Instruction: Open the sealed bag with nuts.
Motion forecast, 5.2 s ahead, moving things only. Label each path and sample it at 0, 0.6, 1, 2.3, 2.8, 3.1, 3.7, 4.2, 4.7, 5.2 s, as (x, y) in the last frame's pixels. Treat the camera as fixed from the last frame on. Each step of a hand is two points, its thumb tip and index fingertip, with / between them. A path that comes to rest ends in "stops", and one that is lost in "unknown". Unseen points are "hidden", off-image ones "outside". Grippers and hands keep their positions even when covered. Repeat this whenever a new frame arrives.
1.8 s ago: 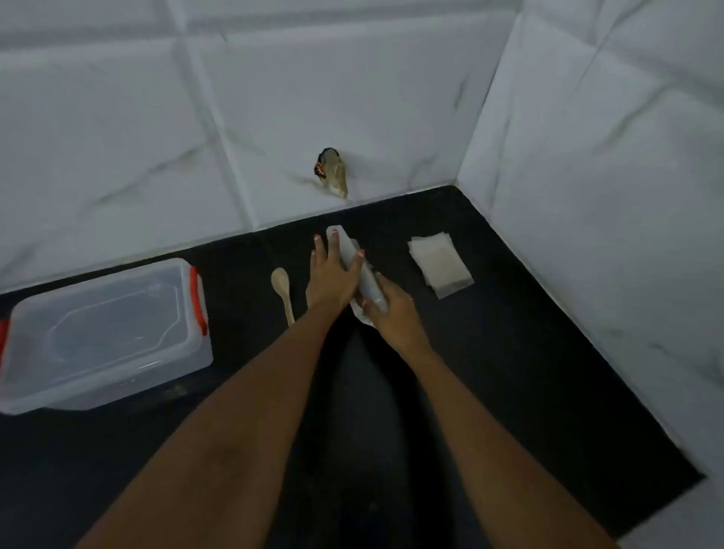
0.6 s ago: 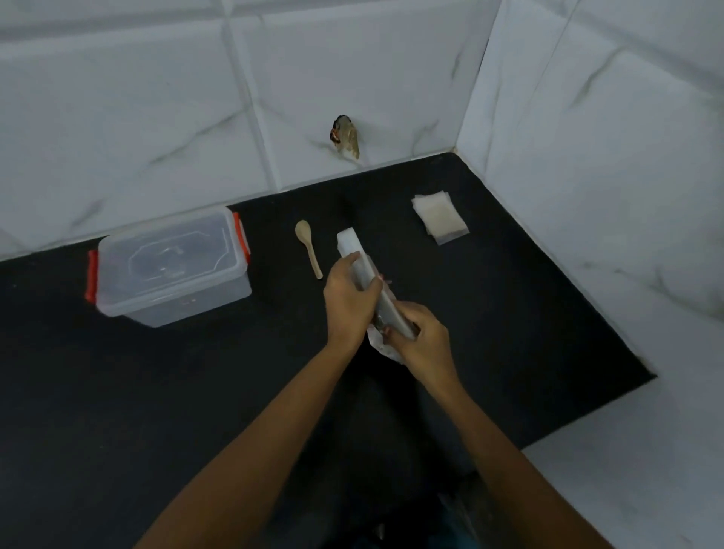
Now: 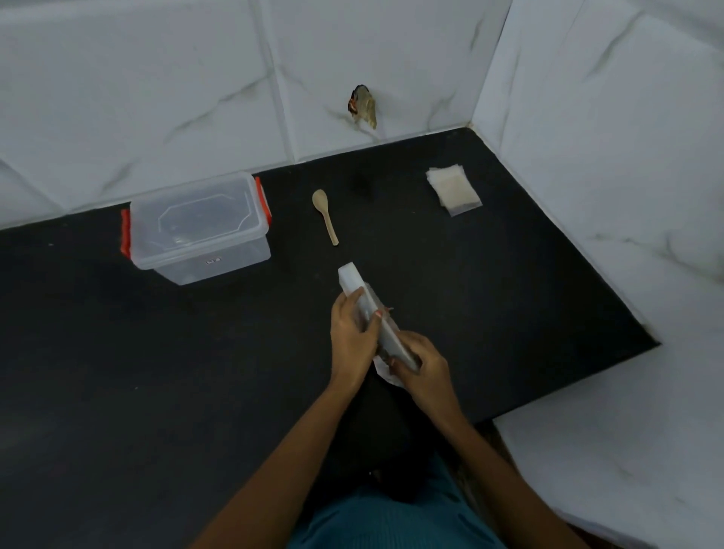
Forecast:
clear zip bag of nuts with blue seal: (378, 325) (370, 324) (372, 335) (363, 336) (365, 332) (363, 334) (365, 334) (369, 328) (372, 327) (377, 326)
left hand: (377, 309)/(361, 285) (368, 305)/(355, 300) (362, 325)/(352, 312) (348, 302)/(350, 297) (346, 294)/(338, 293) (342, 301)/(346, 296) (349, 303)/(350, 299) (350, 303)/(348, 298) (354, 304)/(355, 298) (340, 312)/(339, 310)
right hand: (390, 355)/(389, 336) (383, 355)/(379, 330) (374, 339)/(373, 332) (350, 325)/(356, 307) (352, 321)/(352, 303) (343, 315)/(344, 301) (349, 312)/(349, 301) (363, 301)/(360, 299) (367, 301)/(365, 305) (398, 287)/(394, 280)

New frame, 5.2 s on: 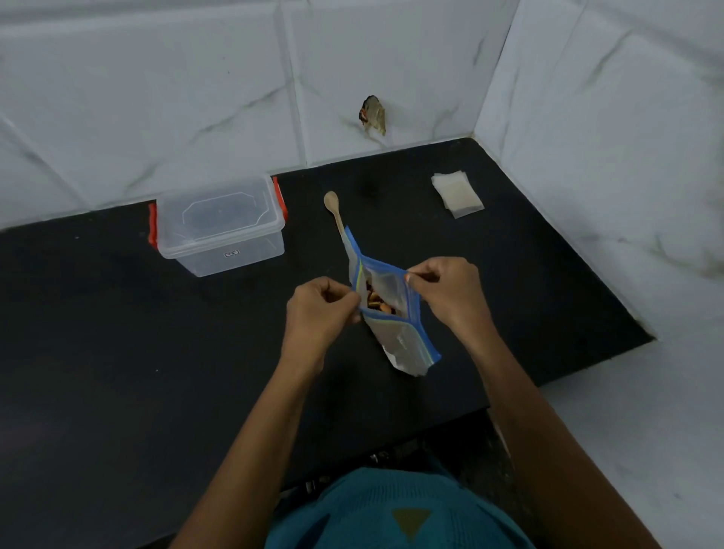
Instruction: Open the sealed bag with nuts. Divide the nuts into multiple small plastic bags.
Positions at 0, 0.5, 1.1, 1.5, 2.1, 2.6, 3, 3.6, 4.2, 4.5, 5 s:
clear zip bag of nuts with blue seal: (389, 308) (395, 308) (397, 304) (394, 301) (406, 276) (394, 286) (401, 294) (402, 294) (398, 294) (398, 301) (395, 304)
left hand: (355, 293)/(355, 291) (326, 298)/(319, 295) (378, 277)/(355, 227) (364, 229)/(360, 215) (352, 228)/(342, 234) (343, 262)/(335, 263) (338, 260)/(348, 270) (342, 272)/(350, 268) (345, 278)/(347, 277) (334, 278)/(340, 275) (340, 277)/(344, 275)
right hand: (408, 272)/(404, 268) (460, 243)/(458, 234) (435, 253)/(436, 245) (412, 315)/(443, 273) (469, 245)/(468, 248) (440, 253)/(439, 252) (456, 256)/(448, 261) (464, 268)/(451, 259) (454, 280)/(451, 278) (467, 272)/(463, 268) (465, 274)/(474, 263)

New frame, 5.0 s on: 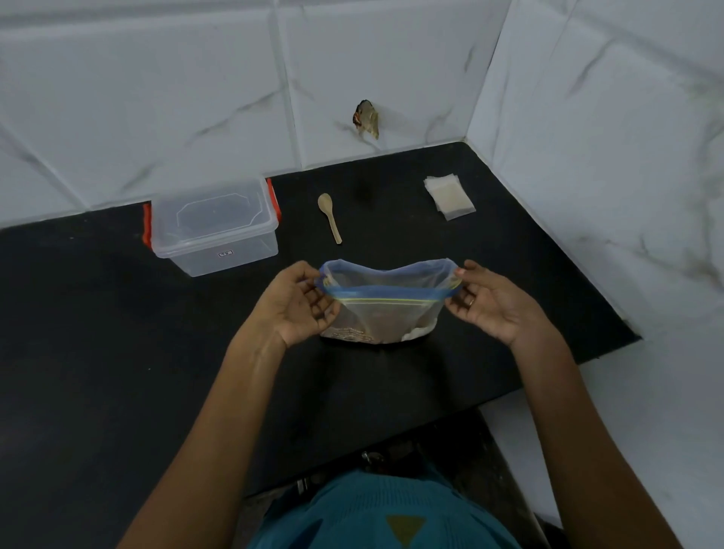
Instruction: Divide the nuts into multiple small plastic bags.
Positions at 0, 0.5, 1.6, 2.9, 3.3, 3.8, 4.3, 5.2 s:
left hand: (330, 275)/(335, 274) (340, 293)/(341, 271) (344, 294)/(350, 291) (316, 272)/(319, 260) (329, 278)/(322, 259) (336, 277)/(341, 272) (331, 279)/(331, 261) (331, 296)/(337, 298)
right hand: (453, 273)/(462, 262) (445, 297)/(456, 268) (434, 288)/(429, 284) (458, 274)/(459, 263) (450, 278)/(463, 271) (448, 273)/(438, 268) (454, 278)/(447, 263) (456, 294)/(451, 299)

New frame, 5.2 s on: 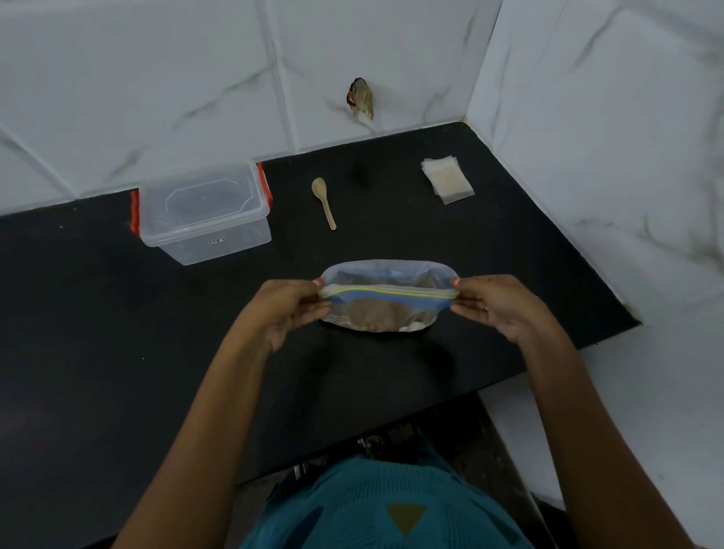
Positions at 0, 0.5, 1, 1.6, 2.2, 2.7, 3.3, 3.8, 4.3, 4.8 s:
left hand: (322, 284)/(328, 286) (321, 285)/(328, 283) (332, 290)/(335, 272) (323, 276)/(332, 270) (330, 283)/(333, 270) (358, 291)/(357, 290) (347, 299)/(351, 282) (329, 270)/(348, 283) (336, 283)/(319, 262) (314, 266)/(320, 258)
right hand: (451, 280)/(446, 285) (446, 285)/(438, 282) (437, 287)/(438, 277) (448, 288)/(433, 275) (438, 283)/(434, 278) (433, 287)/(431, 277) (430, 292)/(423, 280) (442, 270)/(421, 279) (438, 282)/(452, 267) (447, 271)/(451, 263)

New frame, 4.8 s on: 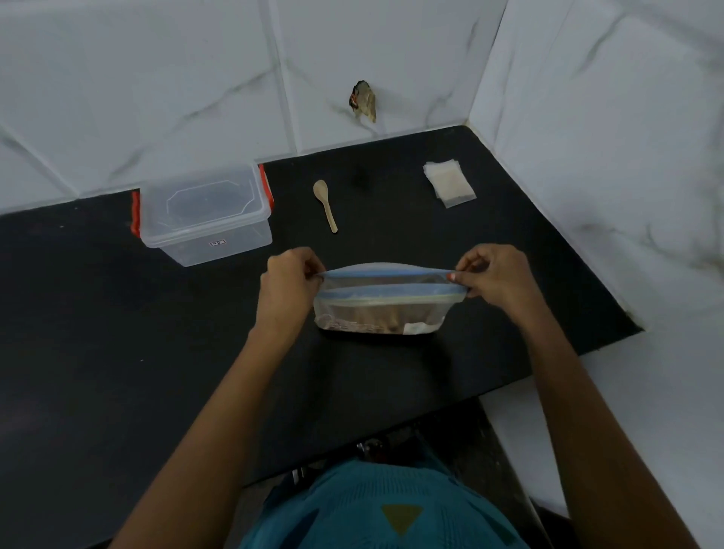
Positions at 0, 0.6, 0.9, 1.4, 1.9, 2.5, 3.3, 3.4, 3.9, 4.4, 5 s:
left hand: (315, 269)/(320, 261) (334, 269)/(331, 260) (330, 278)/(329, 268) (341, 280)/(342, 261) (343, 271)/(342, 251) (336, 288)/(331, 285) (327, 286)/(336, 287) (331, 284)/(341, 285) (347, 309)/(347, 289) (342, 298)/(344, 290) (347, 300)/(342, 285)
right hand: (448, 275)/(453, 268) (451, 270)/(453, 264) (455, 283)/(455, 264) (447, 281)/(441, 267) (439, 279)/(434, 271) (445, 287)/(440, 275) (453, 295)/(444, 290) (455, 291)/(447, 286) (441, 301)/(444, 288) (446, 308)/(441, 289) (445, 307)/(445, 292)

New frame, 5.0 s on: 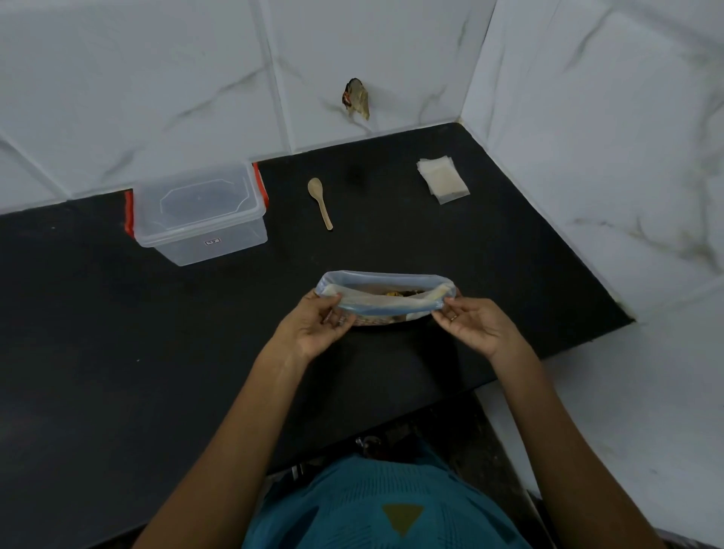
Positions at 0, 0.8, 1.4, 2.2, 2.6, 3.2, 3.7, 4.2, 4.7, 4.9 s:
left hand: (344, 296)/(339, 281) (357, 303)/(354, 291) (338, 302)/(340, 291) (338, 289)/(327, 270) (330, 294)/(329, 268) (344, 302)/(349, 271) (349, 299)/(346, 255) (357, 292)/(353, 274) (347, 271)/(353, 273) (347, 272)/(336, 251)
right hand: (441, 301)/(440, 286) (421, 297)/(414, 307) (429, 311)/(418, 299) (435, 297)/(436, 291) (453, 276)/(457, 267) (436, 290)/(432, 284) (443, 294)/(444, 274) (442, 290)/(438, 285) (441, 277)/(439, 268) (440, 279)/(439, 272)

